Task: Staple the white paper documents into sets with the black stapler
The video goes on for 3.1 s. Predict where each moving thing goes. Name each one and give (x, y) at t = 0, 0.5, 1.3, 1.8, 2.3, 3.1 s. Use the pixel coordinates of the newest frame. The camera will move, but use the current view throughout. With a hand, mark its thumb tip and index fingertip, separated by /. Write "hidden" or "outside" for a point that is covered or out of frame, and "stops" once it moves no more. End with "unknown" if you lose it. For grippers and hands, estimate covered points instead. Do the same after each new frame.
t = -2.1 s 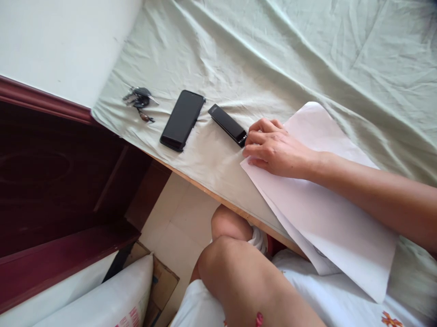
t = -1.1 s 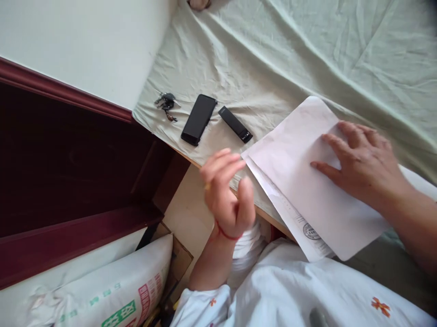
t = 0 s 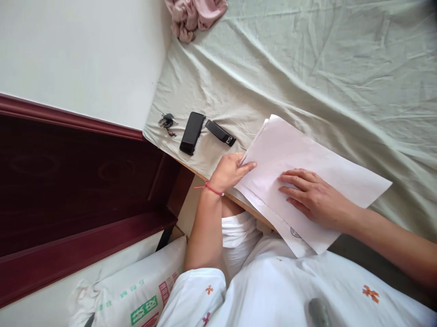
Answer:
stack of white paper documents: (305, 180) (269, 142) (268, 132) (264, 146) (268, 153) (285, 149)
left hand: (257, 165)/(247, 170) (218, 185)/(211, 170) (212, 177)/(205, 161) unknown

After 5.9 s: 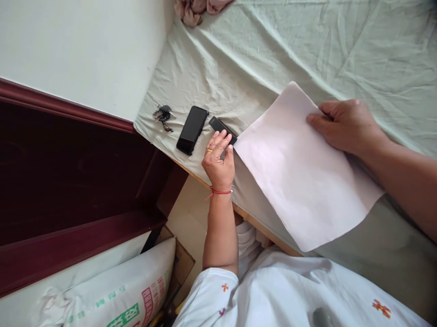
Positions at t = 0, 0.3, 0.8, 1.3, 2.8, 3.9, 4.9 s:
stack of white paper documents: (306, 168) (305, 168) (304, 170) (306, 169) (303, 159) (305, 147) (303, 151)
left hand: (230, 144)/(232, 136) (229, 145)/(233, 138) (228, 147)/(233, 138) (223, 155)/(236, 139) (253, 154)/(248, 167) (240, 155)/(239, 160) (231, 153)/(233, 155)
right hand: (311, 121)/(327, 127) (311, 121)/(326, 127) (309, 121)/(327, 127) (309, 123)/(325, 128) (310, 117)/(317, 122) (319, 106)/(319, 109) (317, 102)/(324, 107)

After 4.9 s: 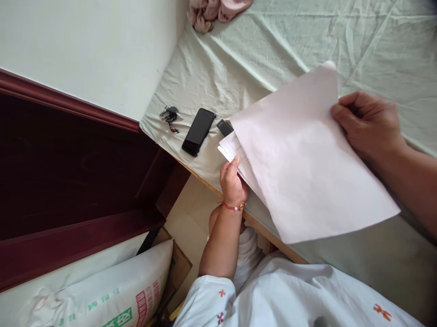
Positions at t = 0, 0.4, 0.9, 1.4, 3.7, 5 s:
stack of white paper documents: (311, 156) (300, 150) (301, 155) (301, 155) (304, 162) (315, 150)
left hand: (238, 156)/(240, 158) (244, 156)/(243, 156) (250, 155)/(242, 149) (239, 151)/(239, 149) (243, 157)/(242, 147) (227, 149)/(242, 143)
right hand: (326, 109)/(332, 114) (321, 110)/(336, 110) (316, 124)/(328, 123) unknown

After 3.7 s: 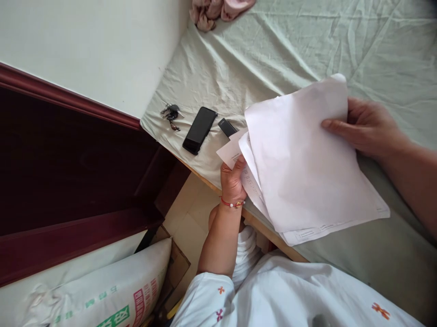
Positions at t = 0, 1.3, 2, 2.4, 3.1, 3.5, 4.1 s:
stack of white paper documents: (305, 161) (315, 150) (311, 163) (307, 162) (306, 169) (306, 173) (305, 173)
left hand: (245, 155)/(243, 145) (229, 147)/(243, 142) (236, 147)/(248, 142) (245, 150)/(248, 145) (236, 146)/(246, 140) (239, 147)/(247, 141) (245, 149)/(246, 146)

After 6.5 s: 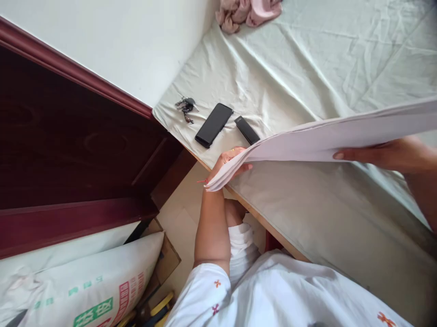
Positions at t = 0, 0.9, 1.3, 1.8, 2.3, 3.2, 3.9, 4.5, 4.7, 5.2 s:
stack of white paper documents: (318, 141) (317, 119) (318, 115) (320, 131) (340, 180) (318, 168) (321, 176) (322, 171) stops
left hand: (252, 165)/(242, 162) (245, 148)/(249, 148) (246, 147)/(252, 152) (246, 148)/(245, 159) (267, 159)/(257, 171) (250, 150)/(246, 151) (250, 149)/(252, 149) (247, 145)/(245, 139) (258, 147)/(258, 137) (247, 147)/(258, 142)
right hand: (332, 156)/(333, 138) (335, 141)/(338, 123) (337, 143)/(342, 128) (364, 157)/(363, 146) unknown

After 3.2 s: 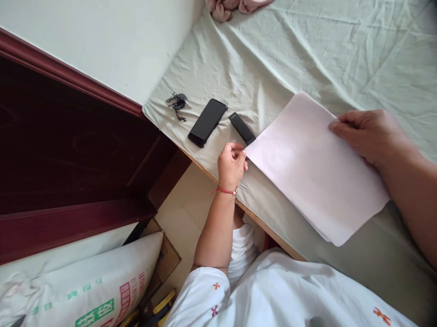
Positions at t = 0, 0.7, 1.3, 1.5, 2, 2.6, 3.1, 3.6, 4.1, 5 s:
stack of white paper documents: (318, 166) (321, 175) (321, 170) (321, 168) (319, 168) (320, 165) (327, 149) (317, 157) (307, 150) (305, 146)
left hand: (247, 149)/(243, 149) (247, 147)/(249, 148) (243, 143)/(241, 137) (255, 146)/(255, 135) (243, 146)/(255, 140) (243, 146)/(252, 136) (242, 149)/(244, 142) (263, 160)/(271, 157) (275, 155)/(270, 151) (259, 149)/(259, 147)

